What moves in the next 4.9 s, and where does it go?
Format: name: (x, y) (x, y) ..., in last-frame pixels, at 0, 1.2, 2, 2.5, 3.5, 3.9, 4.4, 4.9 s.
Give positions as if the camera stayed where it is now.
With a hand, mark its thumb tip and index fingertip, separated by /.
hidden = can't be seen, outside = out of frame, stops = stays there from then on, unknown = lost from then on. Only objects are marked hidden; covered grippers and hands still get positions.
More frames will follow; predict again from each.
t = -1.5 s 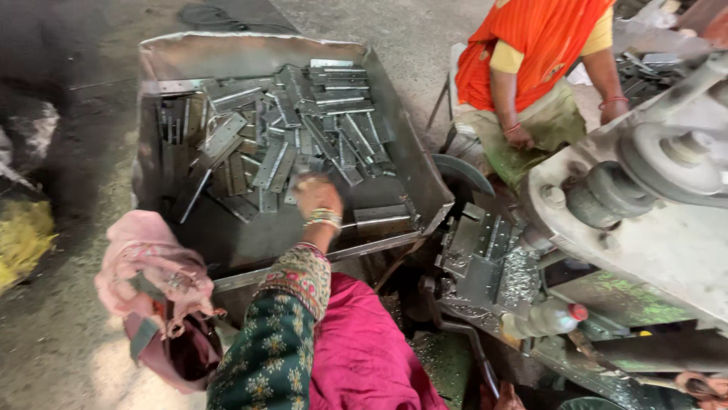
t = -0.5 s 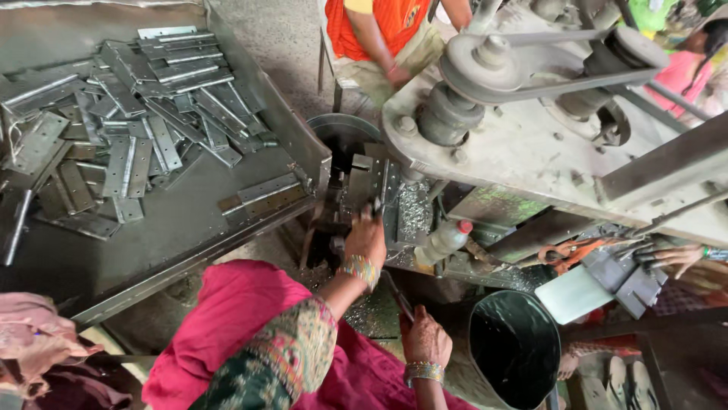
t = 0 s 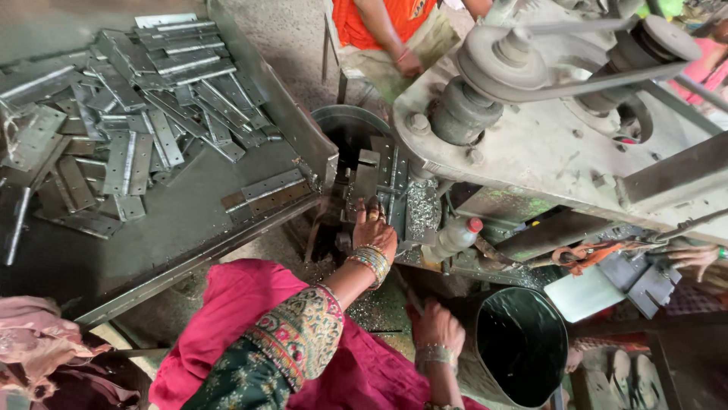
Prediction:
grey steel hinge: (386, 212) (394, 203) (395, 185) (393, 183) (388, 221) (386, 215) (390, 218) (385, 201)
bent metal lever handle: (411, 296) (414, 307) (416, 290) (408, 298) (404, 298) (408, 293) (410, 293) (409, 280)
left hand: (382, 244)/(380, 240) (396, 230)/(389, 221) (391, 207)/(387, 200) (384, 211)/(384, 202) (380, 246)/(378, 238) (389, 238)/(383, 231) (386, 249)/(384, 241) (385, 235)/(380, 235)
right hand: (409, 315)/(426, 319) (405, 319)/(421, 324) (412, 310)/(433, 311) (403, 318)/(423, 318) (402, 316)/(420, 315) (401, 309)/(423, 312) (404, 309)/(425, 314) (409, 300)/(430, 301)

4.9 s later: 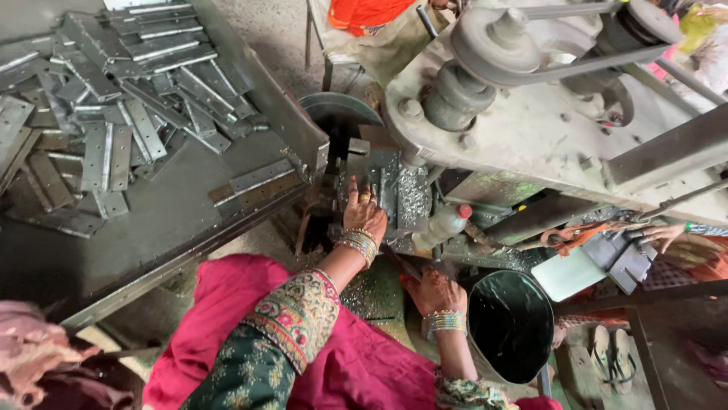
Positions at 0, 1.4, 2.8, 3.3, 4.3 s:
grey steel hinge: (380, 189) (386, 165) stops
grey steel hinge: (264, 182) (264, 182) (272, 182) (268, 186) (386, 211)
bent metal lever handle: (405, 268) (401, 281) (408, 291) (400, 290) (401, 287)
left hand: (380, 224)/(374, 223) (382, 188)/(376, 181) (272, 195)/(260, 178) (258, 192)/(252, 174) (380, 231)/(377, 221)
right hand: (406, 287)/(426, 287) (397, 301)/(417, 304) (410, 306)/(423, 309) (397, 303)/(414, 301) (402, 300)/(418, 301)

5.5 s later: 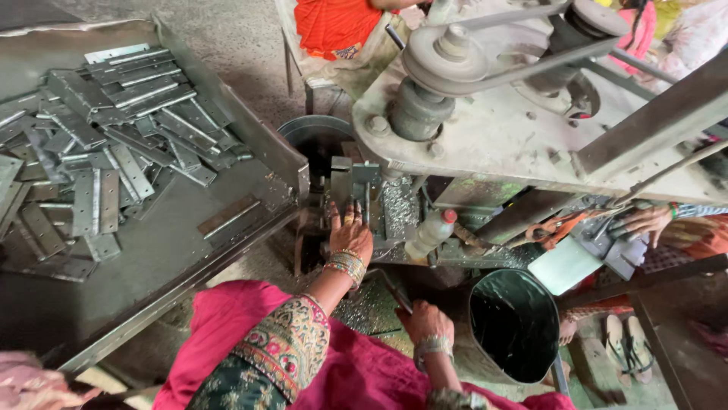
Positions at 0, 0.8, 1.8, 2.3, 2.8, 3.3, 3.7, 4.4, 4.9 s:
grey steel hinge: (366, 206) (365, 214) (368, 200) (366, 192) (364, 178) (361, 177) (362, 179) (362, 176) (354, 219)
bent metal lever handle: (397, 294) (392, 292) (395, 294) (392, 286) (395, 281) (390, 287) (389, 288) (392, 286) (385, 303)
left hand: (368, 228)/(364, 218) (368, 246)/(360, 249) (363, 235)/(356, 237) (366, 219)/(361, 220) (363, 202)/(359, 199) (358, 195)/(356, 190) (358, 199)/(356, 193) (360, 208)/(357, 202) (356, 238)/(360, 220)
right hand: (395, 310)/(414, 312) (389, 307)/(411, 311) (390, 308)/(412, 312) (390, 303)/(412, 305) (393, 303)/(415, 303) (387, 301)/(409, 304) (385, 303)/(407, 304) (388, 306)/(410, 301) (388, 326)/(407, 313)

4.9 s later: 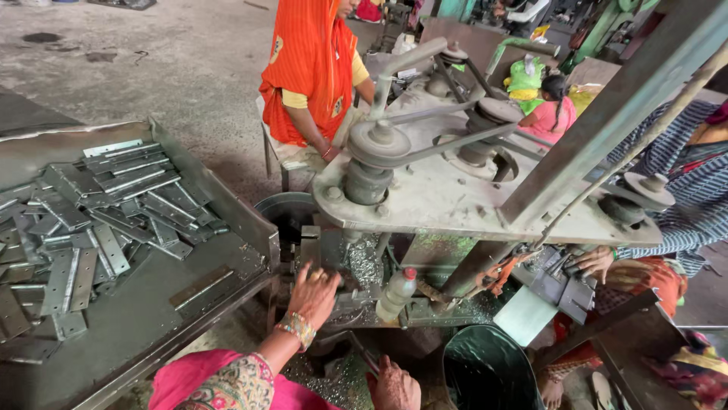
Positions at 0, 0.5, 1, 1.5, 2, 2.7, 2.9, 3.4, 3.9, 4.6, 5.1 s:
grey steel hinge: (330, 273) (333, 261) (338, 271) (337, 274) (337, 276) (338, 263) (340, 263) (336, 258) (340, 248) (347, 239) (342, 237)
brownish steel hinge: (204, 288) (204, 288) (204, 288) (204, 288) (204, 288) (204, 288) (204, 288) (204, 288) (204, 288) (204, 288) (224, 284)
bent metal lever handle: (365, 355) (365, 354) (368, 343) (366, 344) (365, 342) (364, 344) (367, 341) (370, 353) (368, 353) (377, 351) (379, 351)
left hand: (332, 291)/(336, 275) (337, 291)/(335, 286) (342, 293)/(339, 291) (341, 295)/(335, 289) (338, 299)/(333, 285) (341, 285)/(336, 280) (338, 290)/(333, 286) (339, 284)/(334, 289) (343, 279)/(342, 273) (339, 260)/(338, 253) (226, 281)/(221, 269)
right hand: (369, 379)/(387, 363) (370, 375)/(385, 362) (373, 363)/(387, 358) (372, 358)/(390, 359) (370, 362)/(387, 365) (367, 360)/(387, 363) (370, 355)/(389, 356) (373, 368)/(393, 368) (371, 377)/(391, 377) (380, 369)/(395, 367) (391, 366)/(404, 349)

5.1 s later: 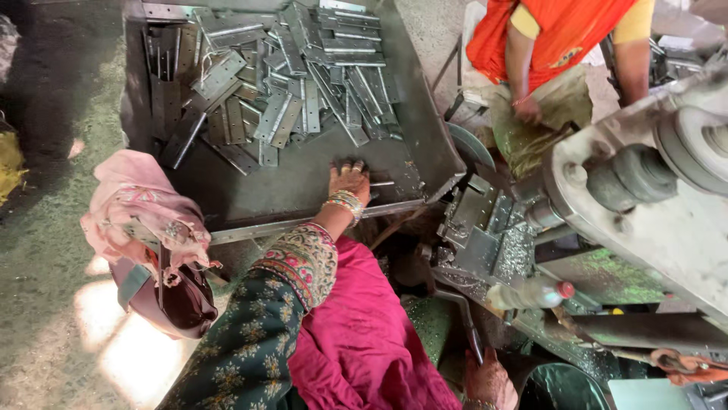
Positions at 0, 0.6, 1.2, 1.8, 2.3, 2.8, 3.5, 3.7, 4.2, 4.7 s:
brownish steel hinge: (366, 186) (372, 181) (385, 175) (376, 172) (380, 175) (374, 177) (434, 197) (477, 254) (470, 272) (491, 272)
plastic bottle with red cap: (530, 294) (530, 294) (541, 282) (548, 263) (549, 253) (550, 268) stops
bent metal lever handle: (472, 335) (479, 324) (479, 331) (479, 331) (479, 331) (467, 312) (481, 330) (485, 335) (485, 335) (477, 309)
left hand: (368, 184)/(366, 170) (371, 192)/(371, 172) (359, 174)/(358, 162) (346, 179)/(342, 170) (353, 177)/(348, 167) (357, 180)/(357, 149) (406, 191)/(410, 167) (449, 239)/(455, 215) (444, 262)/(442, 236) (461, 259)/(462, 239)
right hand: (469, 350)/(487, 344) (471, 343)/(489, 346) (537, 277)/(565, 269) (549, 254)/(563, 246) (524, 265)/(555, 247) (459, 332)/(467, 327) (514, 319)/(503, 308) (525, 329)/(510, 316) (618, 364)/(583, 336) (489, 324)/(494, 318)

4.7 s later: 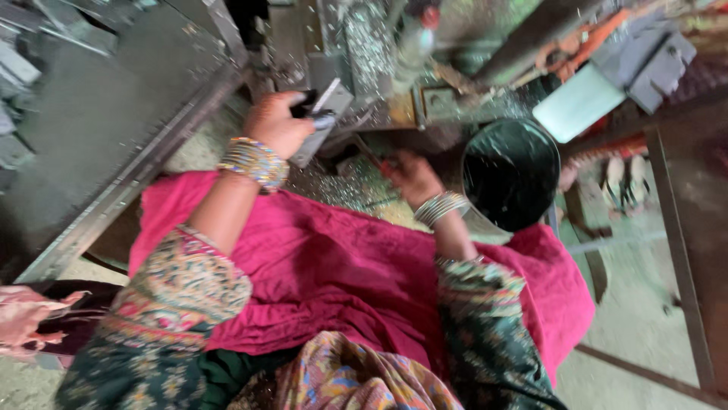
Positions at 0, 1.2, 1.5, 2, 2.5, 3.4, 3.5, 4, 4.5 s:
brownish steel hinge: (318, 117) (323, 65) (334, 63) (334, 81) (329, 76) (333, 74) (331, 50) (319, 32) (321, 35)
bent metal lever handle: (373, 156) (380, 172) (384, 170) (386, 156) (386, 167) (382, 179) (383, 159) (374, 163) (370, 159)
left hand: (311, 121)/(302, 97) (332, 95)/(327, 95) (343, 103)/(337, 102) (343, 117)/(334, 111) (341, 112)/(331, 106) (341, 101)/(332, 104) (339, 92)/(332, 95) (321, 64)/(314, 60) (315, 62)/(313, 51)
right hand: (390, 163)/(396, 151) (381, 187)/(396, 173) (386, 190)/(400, 172) (390, 178)/(401, 160) (389, 190)/(408, 182) (381, 191)/(404, 189) (384, 186)/(405, 184) (375, 185)/(397, 184) (373, 182)/(392, 172)

